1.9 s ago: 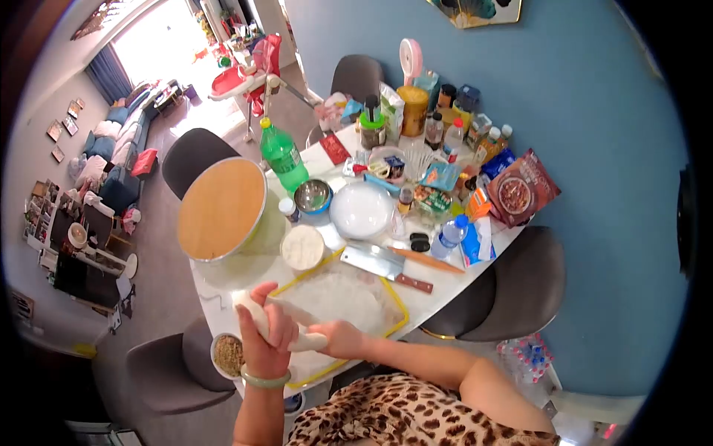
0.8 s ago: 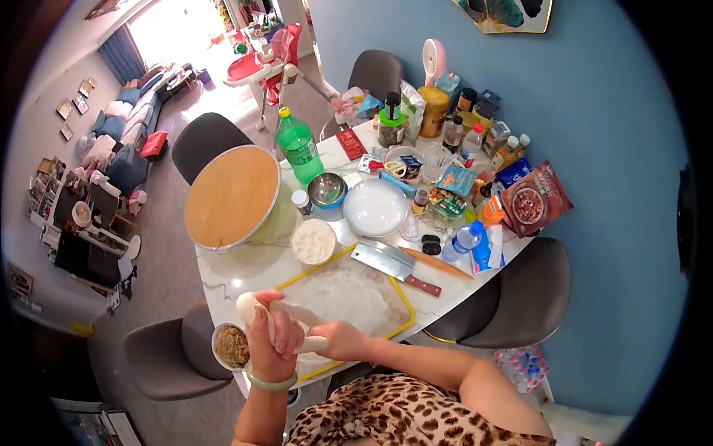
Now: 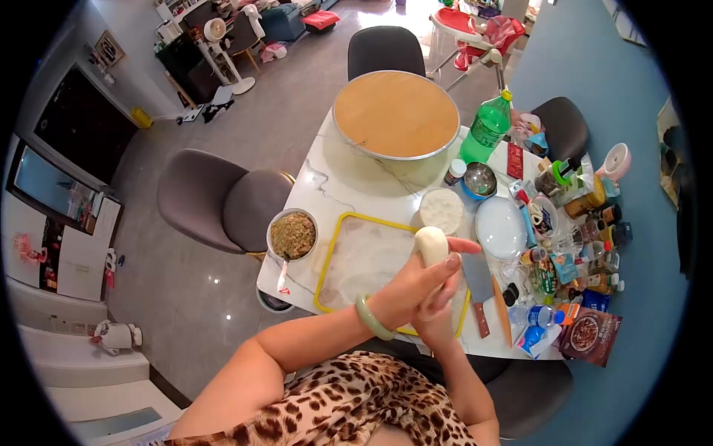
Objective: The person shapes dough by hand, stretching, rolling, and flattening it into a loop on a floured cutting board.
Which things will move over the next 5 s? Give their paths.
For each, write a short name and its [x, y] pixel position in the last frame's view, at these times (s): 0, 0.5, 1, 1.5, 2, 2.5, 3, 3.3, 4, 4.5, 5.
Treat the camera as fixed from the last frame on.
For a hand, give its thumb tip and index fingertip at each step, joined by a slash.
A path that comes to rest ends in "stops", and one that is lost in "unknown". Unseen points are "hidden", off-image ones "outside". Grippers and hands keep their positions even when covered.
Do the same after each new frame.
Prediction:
white dough loop: [432, 265] [407, 266] [391, 269] [379, 269] [384, 272] [409, 281] [392, 279] [388, 275] [384, 275] [390, 265] [389, 264]
left hand: [452, 247]/[465, 235] [428, 232]/[442, 216] [415, 246]/[429, 239] [386, 208]/[420, 234] [392, 203]/[434, 232] [370, 232]/[379, 239] [368, 298]/[376, 281] [374, 284]/[379, 264] [368, 303]/[377, 282] [382, 261]/[385, 244] [378, 271]/[384, 250]
right hand: [396, 285]/[402, 272] [381, 282]/[385, 268] [380, 283]/[381, 270] [375, 290]/[378, 283] [376, 304]/[377, 295] [439, 292]/[439, 285] [399, 299]/[396, 283] [382, 275]/[385, 259] [384, 293]/[385, 276] [390, 252]/[392, 241] [386, 259]/[390, 247]

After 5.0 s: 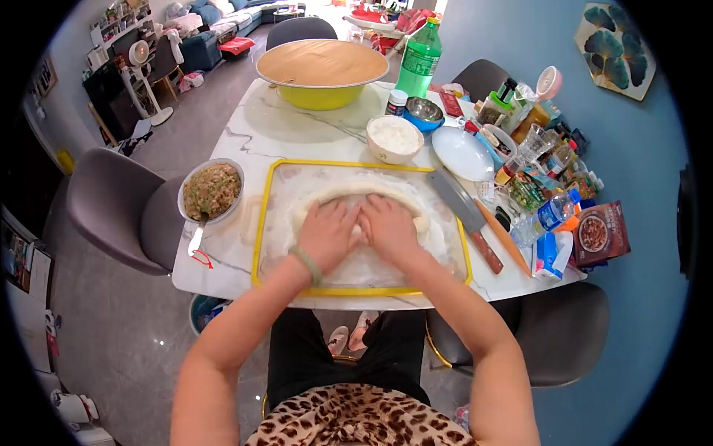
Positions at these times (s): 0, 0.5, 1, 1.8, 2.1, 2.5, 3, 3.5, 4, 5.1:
white dough loop: [360, 210] [361, 217] [370, 224] [363, 214] [361, 213] [360, 220] [356, 217] [354, 211] [359, 231] [355, 221]
left hand: [349, 220]/[349, 188] [336, 260]/[345, 221] [322, 238]/[327, 224] [368, 227]/[354, 190] [353, 249]/[342, 206] [335, 283]/[334, 238] [317, 256]/[322, 224] [341, 237]/[339, 219] [322, 251]/[326, 227] [334, 277]/[332, 234]
right hand: [353, 205]/[353, 190] [356, 244]/[352, 218] [413, 202]/[415, 201] [348, 218]/[347, 198] [349, 221]/[347, 203] [354, 258]/[348, 237] [347, 242]/[341, 227] [348, 190]/[342, 180] [376, 234]/[380, 229] [358, 250]/[350, 230]

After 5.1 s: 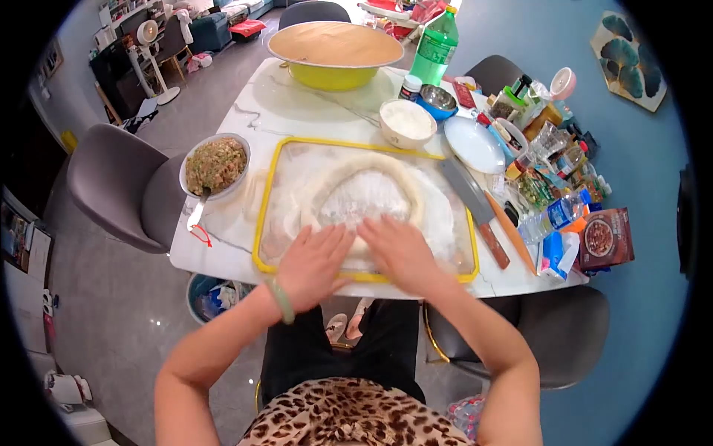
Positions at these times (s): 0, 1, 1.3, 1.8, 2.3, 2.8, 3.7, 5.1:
white dough loop: [363, 204] [364, 197] [369, 221] [365, 193] [369, 192] [365, 195] [367, 193] [358, 215]
left hand: [338, 262]/[339, 217] [350, 232]/[353, 210] [310, 237]/[312, 218] [349, 202]/[349, 171] [352, 216]/[342, 179] [337, 229]/[337, 193] [371, 189]/[357, 165] [319, 257]/[325, 217]
right hand: [364, 235]/[357, 214] [363, 176]/[358, 166] [412, 221]/[415, 211] [359, 175]/[358, 155] [354, 180]/[355, 161] [351, 181]/[352, 161] [364, 177]/[364, 160] [366, 237]/[357, 217]

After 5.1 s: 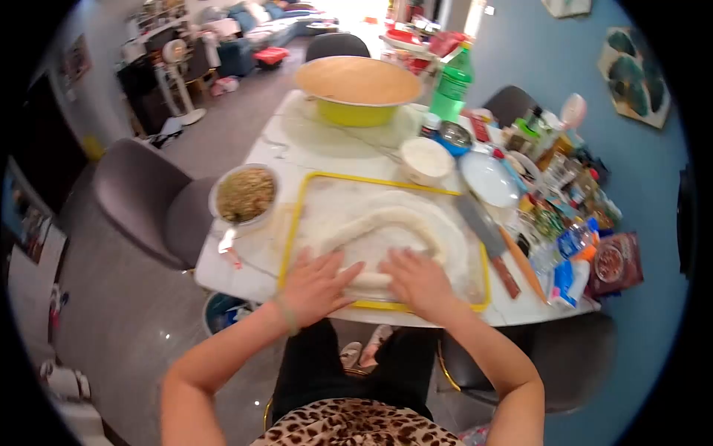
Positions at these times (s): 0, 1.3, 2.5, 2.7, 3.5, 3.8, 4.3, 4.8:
white dough loop: [379, 248] [377, 241] [389, 247] [382, 250] [384, 231] [382, 241] stops
left hand: [341, 284]/[348, 248] [367, 288]/[372, 249] [329, 259]/[330, 242] [353, 281]/[358, 249] [364, 249]/[360, 210] [343, 287]/[349, 246] [350, 263]/[348, 249] [374, 256]/[369, 222]
right hand: [385, 267]/[377, 249] [386, 265]/[383, 242] [433, 239]/[436, 235] [397, 264]/[400, 251] [373, 218]/[374, 199] [382, 277]/[375, 253] [427, 226]/[432, 228] [375, 230]/[374, 215]

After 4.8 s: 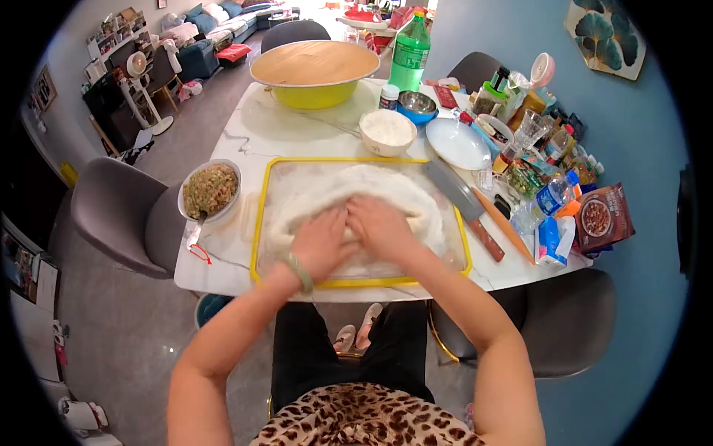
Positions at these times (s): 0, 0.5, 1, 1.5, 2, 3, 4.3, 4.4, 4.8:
left hand: [344, 232]/[335, 198] [336, 250]/[331, 208] [324, 271]/[326, 226] [307, 242]/[304, 228] [345, 226]/[332, 189] [328, 267]/[329, 225] [318, 253]/[316, 224] [343, 249]/[336, 211] [333, 249]/[328, 210]
right hand: [342, 205]/[340, 190] [343, 222]/[340, 204] [352, 245]/[343, 223] [396, 196]/[398, 193] [337, 197]/[338, 189] [352, 243]/[343, 221] [387, 228]/[389, 220] [354, 216]/[352, 205] [355, 230]/[344, 210]

